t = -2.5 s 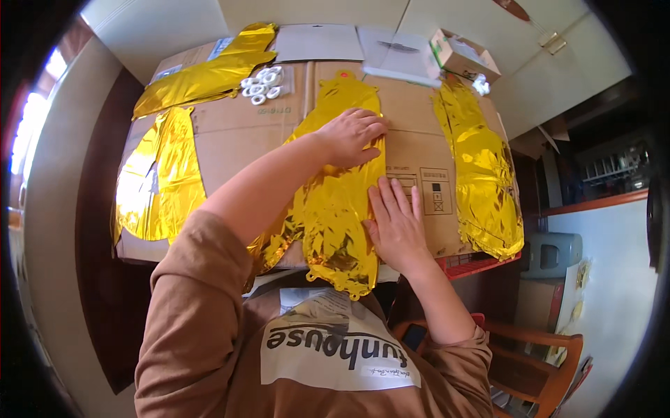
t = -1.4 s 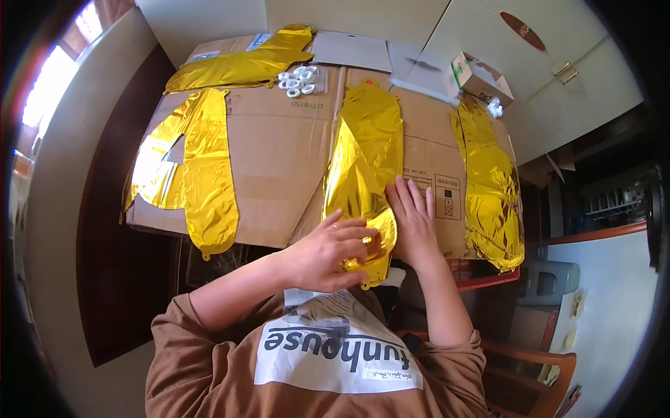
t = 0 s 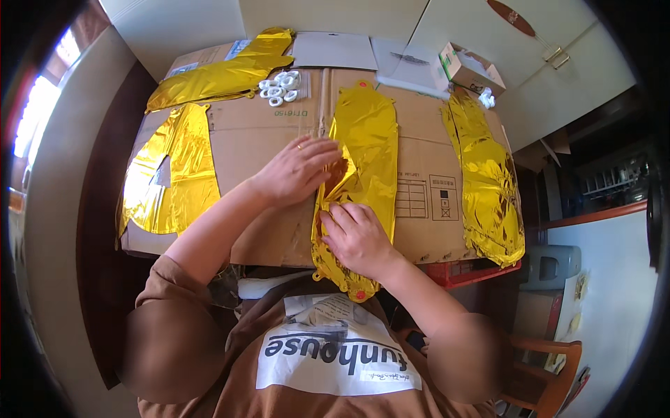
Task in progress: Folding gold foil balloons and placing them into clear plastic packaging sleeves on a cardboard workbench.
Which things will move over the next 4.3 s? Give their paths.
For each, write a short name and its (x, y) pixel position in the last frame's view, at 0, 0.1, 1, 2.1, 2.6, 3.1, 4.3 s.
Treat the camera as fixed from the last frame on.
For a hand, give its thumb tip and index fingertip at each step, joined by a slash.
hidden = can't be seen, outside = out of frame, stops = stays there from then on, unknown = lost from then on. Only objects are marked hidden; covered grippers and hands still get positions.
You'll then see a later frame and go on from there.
FALL printed card with white back: (333, 51) (333, 51) (333, 51) (333, 51) (333, 51) (333, 51) (395, 129)
left hand: (324, 177)/(338, 149) (327, 165)/(339, 138) (331, 166)/(337, 127) (332, 153)/(338, 118) (333, 195)/(344, 152) (341, 195)/(348, 152) (309, 161)/(310, 136)
right hand: (327, 240)/(323, 213) (327, 240)/(324, 214) (313, 236)/(321, 198) (336, 267)/(332, 235) (397, 156)/(396, 138) (370, 75)/(372, 63) (405, 166)/(403, 160)

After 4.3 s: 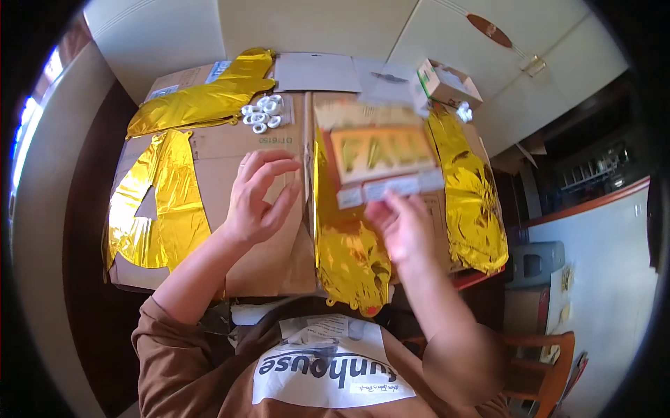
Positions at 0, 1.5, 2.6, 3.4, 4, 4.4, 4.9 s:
gold foil letter balloon: (351, 225) (360, 276) (420, 181) (377, 222) (381, 234) (387, 248) (385, 242)
FALL printed card with white back: (379, 155) (357, 247) (382, 181) (368, 219) (376, 233) (381, 242) (379, 247)
left hand: (297, 191)/(297, 166) (339, 253)/(353, 230) (309, 212)/(312, 188) (348, 236)/(348, 213) (350, 274)/(352, 257) (345, 289)/(352, 263) (339, 291)/(350, 267)
right hand: (389, 190)/(386, 183) (387, 282)/(368, 278) (423, 226)/(425, 231) (408, 223)/(407, 205) (405, 258)/(406, 238) (407, 275)/(410, 254) (398, 288)/(406, 260)

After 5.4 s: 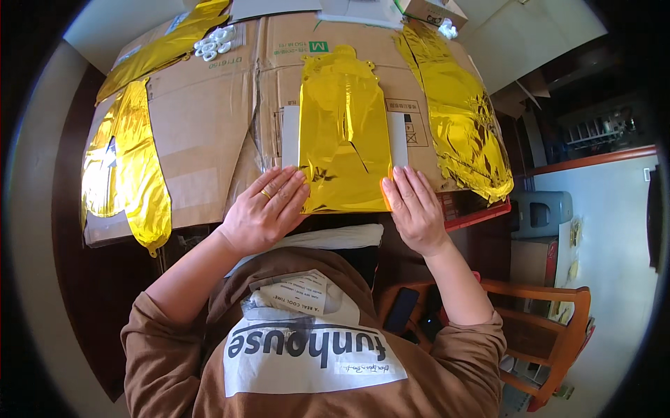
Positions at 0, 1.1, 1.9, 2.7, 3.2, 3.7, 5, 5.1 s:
gold foil letter balloon: (344, 139) (333, 103) (334, 102) (333, 114) (332, 107) (337, 90) (337, 97) (339, 97)
FALL printed card with white back: (344, 158) (334, 123) (336, 126) (336, 126) (336, 126) (336, 126) (395, 63) (434, 51)
left hand: (300, 212)/(304, 186) (281, 169)/(291, 153) (300, 168)/(311, 143) (342, 52)/(356, 21) (303, 94)/(303, 56) (345, 152)/(329, 105) (352, 165)/(329, 112) (354, 165)/(330, 112)
right hand: (393, 199)/(387, 178) (388, 163)/(380, 147) (316, 222)/(323, 171) (317, 228)/(319, 172) unknown

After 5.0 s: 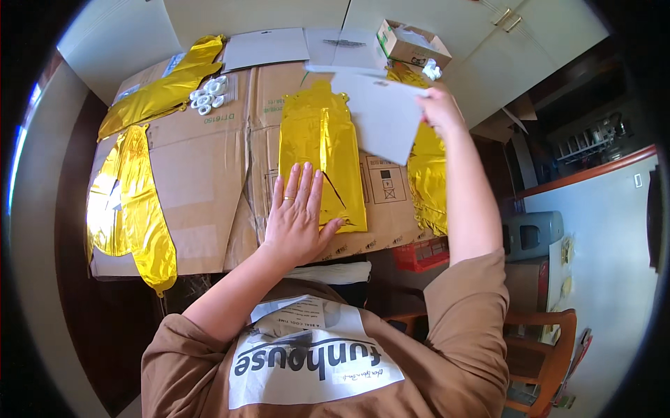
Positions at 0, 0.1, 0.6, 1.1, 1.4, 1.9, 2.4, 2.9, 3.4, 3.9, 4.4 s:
gold foil letter balloon: (322, 157) (324, 157) (324, 160) (329, 166) (329, 168) (331, 172) (331, 172) (332, 172) (329, 175) (325, 177) (325, 180)
FALL printed card with white back: (379, 115) (416, 102) (392, 284) (327, 226) stops
left hand: (336, 220)/(315, 172) (338, 220)/(316, 171) (336, 213)/(316, 169) (334, 225)/(325, 180) (301, 232)/(292, 194) (301, 248)/(301, 221) (296, 248)/(296, 219) (284, 239)/(275, 207) (288, 225)/(275, 187) (291, 223)/(277, 189) (297, 232)/(280, 194)
right hand: (411, 99)/(411, 101) (465, 90)/(463, 92) (426, 238)/(431, 241) (390, 184)/(398, 184) (371, 233)/(380, 237) (359, 236)/(373, 244) (366, 230)/(367, 235) (375, 230)/(378, 230) (373, 230)/(372, 231) stops

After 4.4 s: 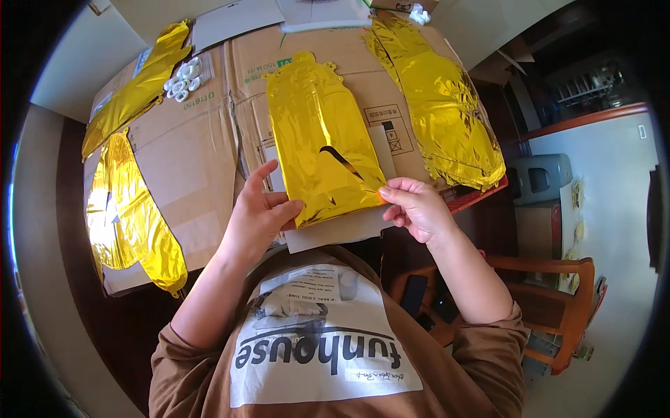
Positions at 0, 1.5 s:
gold foil letter balloon: (321, 141) (317, 125)
left hand: (301, 202)/(276, 165) (363, 202)/(375, 190)
right hand: (383, 187)/(381, 187) (383, 186)/(393, 172)

